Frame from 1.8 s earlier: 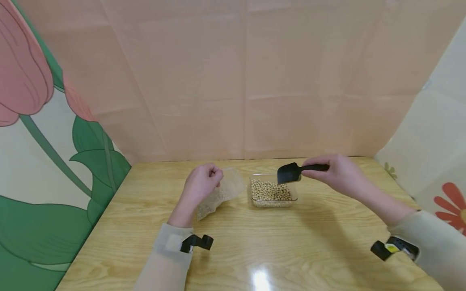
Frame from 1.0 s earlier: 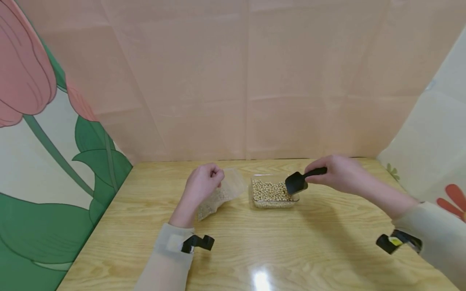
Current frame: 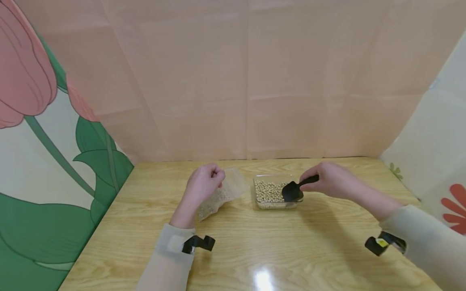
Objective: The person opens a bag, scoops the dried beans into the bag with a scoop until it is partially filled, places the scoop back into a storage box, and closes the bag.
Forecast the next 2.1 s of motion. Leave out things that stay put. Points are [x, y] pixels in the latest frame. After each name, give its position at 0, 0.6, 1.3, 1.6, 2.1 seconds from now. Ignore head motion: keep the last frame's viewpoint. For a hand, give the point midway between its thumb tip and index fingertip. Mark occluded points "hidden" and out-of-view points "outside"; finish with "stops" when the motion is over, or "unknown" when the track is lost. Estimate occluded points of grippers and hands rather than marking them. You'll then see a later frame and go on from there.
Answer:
black plastic scoop: [296, 189] [290, 191] [280, 193] stops
right hand: [308, 187] [304, 190] [295, 194] stops

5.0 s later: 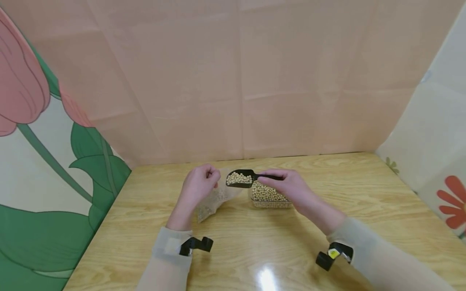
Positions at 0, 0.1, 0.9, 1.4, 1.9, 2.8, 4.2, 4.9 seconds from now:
black plastic scoop: [246, 178] [245, 178] [240, 176] [240, 175] [260, 170] [296, 172] [287, 183] [281, 184]
right hand: [267, 177] [265, 177] [255, 176] [256, 175] [278, 170] [311, 171] [300, 181] [294, 183]

